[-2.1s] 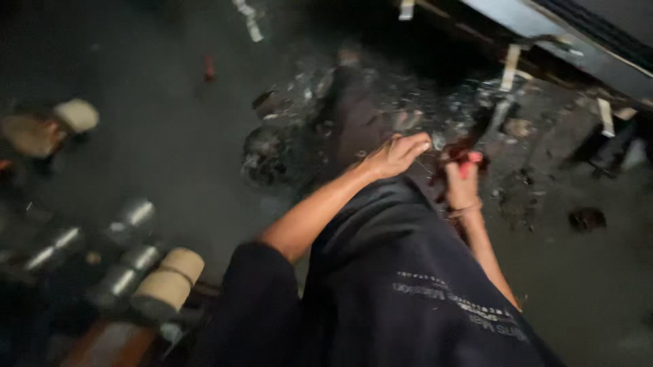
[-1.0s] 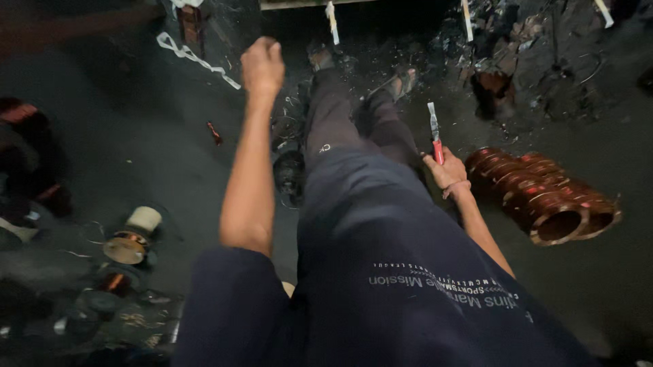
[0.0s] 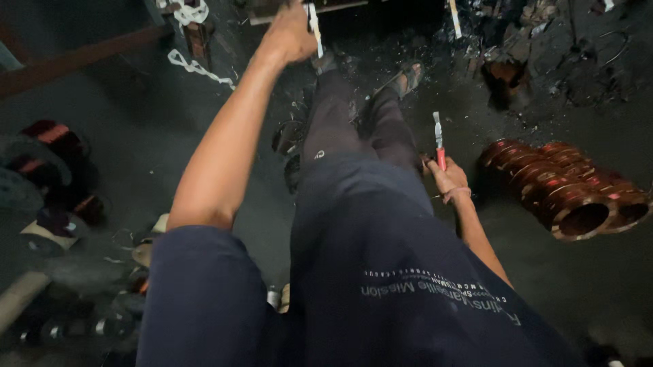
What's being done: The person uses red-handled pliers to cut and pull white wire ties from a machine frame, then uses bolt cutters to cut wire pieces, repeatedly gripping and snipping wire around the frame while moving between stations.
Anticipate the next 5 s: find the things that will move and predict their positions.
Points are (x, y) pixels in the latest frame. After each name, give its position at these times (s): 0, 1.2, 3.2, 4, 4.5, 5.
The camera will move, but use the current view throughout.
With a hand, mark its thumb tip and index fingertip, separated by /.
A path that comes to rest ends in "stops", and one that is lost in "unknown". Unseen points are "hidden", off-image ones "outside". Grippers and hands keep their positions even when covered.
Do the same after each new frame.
red-handled pliers: (440, 148) (431, 154) (450, 183) (462, 182) (476, 158) (457, 136)
left hand: (311, 18)/(307, 14) (301, 2)/outside outside/(530, 6) (512, 84)/(515, 71) (483, 56)/(481, 42) unknown
right hand: (429, 161)/(440, 162) (421, 169)/(431, 167) (441, 192)/(441, 194) (453, 192)/(453, 198) (462, 172)/(467, 169) (442, 152)/(456, 139)

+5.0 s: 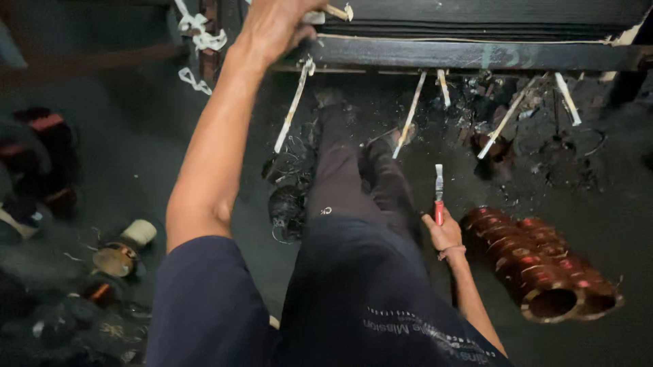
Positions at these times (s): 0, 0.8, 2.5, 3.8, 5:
red-handled pliers: (439, 200) (376, 229) (403, 210) (402, 86) (370, 102)
short white wrapped wire lead: (309, 66) (309, 66) (309, 66) (353, 81) (346, 60)
right hand: (422, 213)/(437, 202) (366, 233)/(380, 238) (392, 220)/(410, 219) (419, 106)/(445, 61) (373, 137)/(392, 95)

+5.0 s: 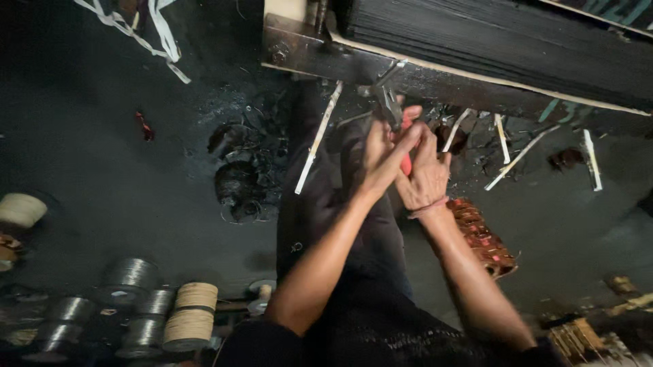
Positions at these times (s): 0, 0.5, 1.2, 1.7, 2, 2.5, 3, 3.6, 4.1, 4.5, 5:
red-handled pliers: (395, 122) (381, 129) (387, 112) (384, 103) (379, 103) (370, 124) (352, 122) (412, 180) (396, 154) (410, 152) (416, 118)
short white wrapped wire lead: (388, 73) (389, 72) (409, 66) (401, 53) (387, 48) (385, 56) (378, 61) (371, 65) stops
short white wrapped wire lead: (502, 138) (502, 138) (502, 138) (502, 138) (502, 138) (502, 138) (502, 138) (502, 138) (502, 138) (481, 137) (475, 124)
left hand: (410, 132)/(397, 103) (346, 162)/(391, 126) (403, 154)/(392, 118) (404, 136)/(379, 113) (422, 132)/(390, 111) (385, 187)/(385, 161) (374, 174)/(364, 146) (388, 225)/(401, 203) (387, 191)/(388, 162) (398, 173)/(389, 167) (414, 128)/(400, 134)
right hand: (389, 160)/(422, 119) (363, 175)/(373, 148) (366, 126)/(389, 109) (358, 118)/(368, 92) (360, 139)/(358, 118) (356, 152)/(387, 130) (337, 165)/(378, 124) (407, 179)/(415, 174) (390, 143)/(391, 143) (419, 135)/(408, 136) (440, 93)/(413, 97)

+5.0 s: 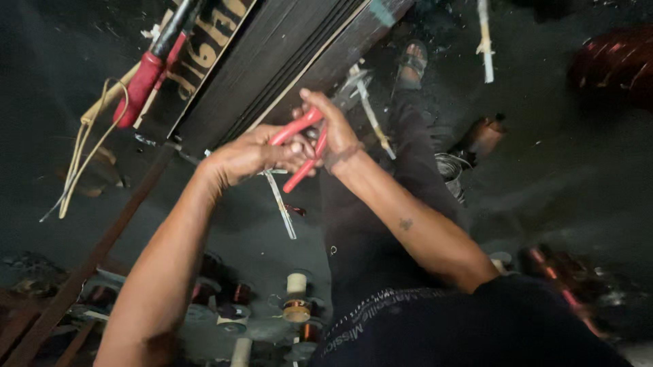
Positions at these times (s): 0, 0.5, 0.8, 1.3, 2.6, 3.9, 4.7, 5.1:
red-handled pliers: (311, 127) (331, 136) (318, 147) (322, 125) (337, 96) (347, 93) (365, 133) (442, 47)
short white wrapped wire lead: (354, 80) (349, 85) (347, 85) (349, 86) (355, 62) (346, 48) (333, 55) (333, 55)
left hand: (297, 148)/(309, 150) (311, 188)/(310, 155) (312, 203)/(312, 189) (307, 175)/(300, 154) (325, 128)/(306, 115) (344, 134)/(327, 99) (351, 185)/(346, 144) (423, 112)/(436, 86)
right hand: (311, 91)/(310, 106) (311, 151)/(328, 124) (304, 156)/(293, 134) (315, 119)/(300, 116) (306, 102)/(302, 104) (303, 82)/(304, 94) (337, 133)/(326, 141) (444, 19)/(431, 31)

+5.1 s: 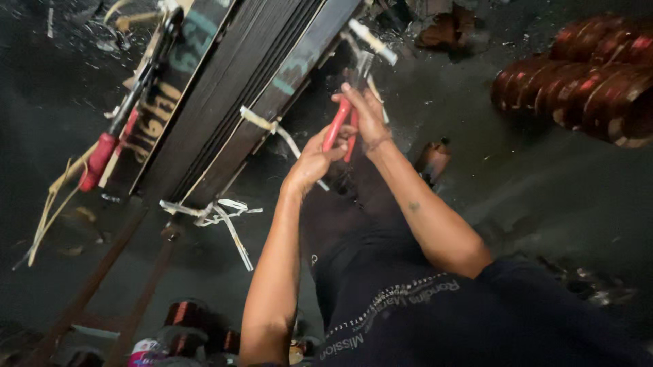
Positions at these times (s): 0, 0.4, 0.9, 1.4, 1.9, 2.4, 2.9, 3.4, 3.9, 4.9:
red-handled pliers: (351, 100) (344, 96) (311, 82) (311, 92) (302, 74) (313, 74) (332, 64) (330, 67) (340, 59) outside
short white wrapped wire lead: (372, 42) (370, 42) (352, 36) (353, 32) (348, 28) (341, 20) (344, 8) (346, 9) outside outside
left hand: (347, 150)/(355, 128) (336, 129)/(344, 130) (293, 114)/(300, 123) (310, 151)/(310, 111) (281, 124)/(268, 88) (308, 134)/(294, 96) (333, 99)/(310, 80) (332, 95)/(315, 67) (344, 111)/(321, 80) outside
right hand: (344, 82)/(342, 88) (345, 78)/(331, 82) (309, 55)/(293, 73) (310, 93)/(286, 80) (289, 55)/(285, 72) (304, 51)/(288, 63) (305, 51)/(294, 49) (302, 23)/(307, 47) (307, 58)/(300, 67) outside

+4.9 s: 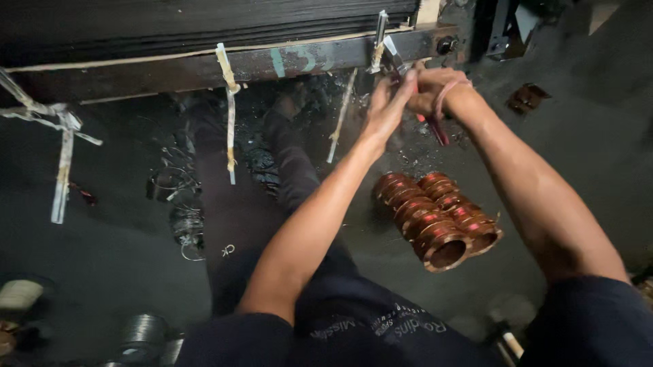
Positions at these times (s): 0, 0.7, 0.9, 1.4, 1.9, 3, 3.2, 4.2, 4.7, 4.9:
red-handled pliers: (410, 84) (419, 93) (413, 82) (394, 82) (397, 84) (409, 109) (359, 130) (197, 109) (191, 108) (187, 108)
short white wrapped wire lead: (18, 92) (18, 92) (18, 92) (18, 92) (18, 92) (18, 92) (18, 92) (33, 59) (42, 59) (28, 60)
short white wrapped wire lead: (380, 41) (383, 37) (388, 26) (382, 38) (383, 39) (373, 37) stops
left hand: (408, 81)/(407, 76) (382, 80)/(380, 69) (391, 21)/(380, 15) (380, 114)/(373, 97) (431, 128)/(407, 91) (425, 142)/(413, 128) (381, 172)/(372, 152) (233, 122)/(215, 105) (236, 124)/(233, 116) (227, 131)/(229, 122)
right hand: (408, 100)/(420, 102) (407, 104)/(410, 91) (406, 96)/(415, 84) (387, 92)/(397, 70) (390, 97)/(398, 78) (388, 109)/(392, 99) (344, 137)/(357, 120) (174, 129)/(197, 112) (179, 136)/(201, 112) (187, 134)/(210, 112)

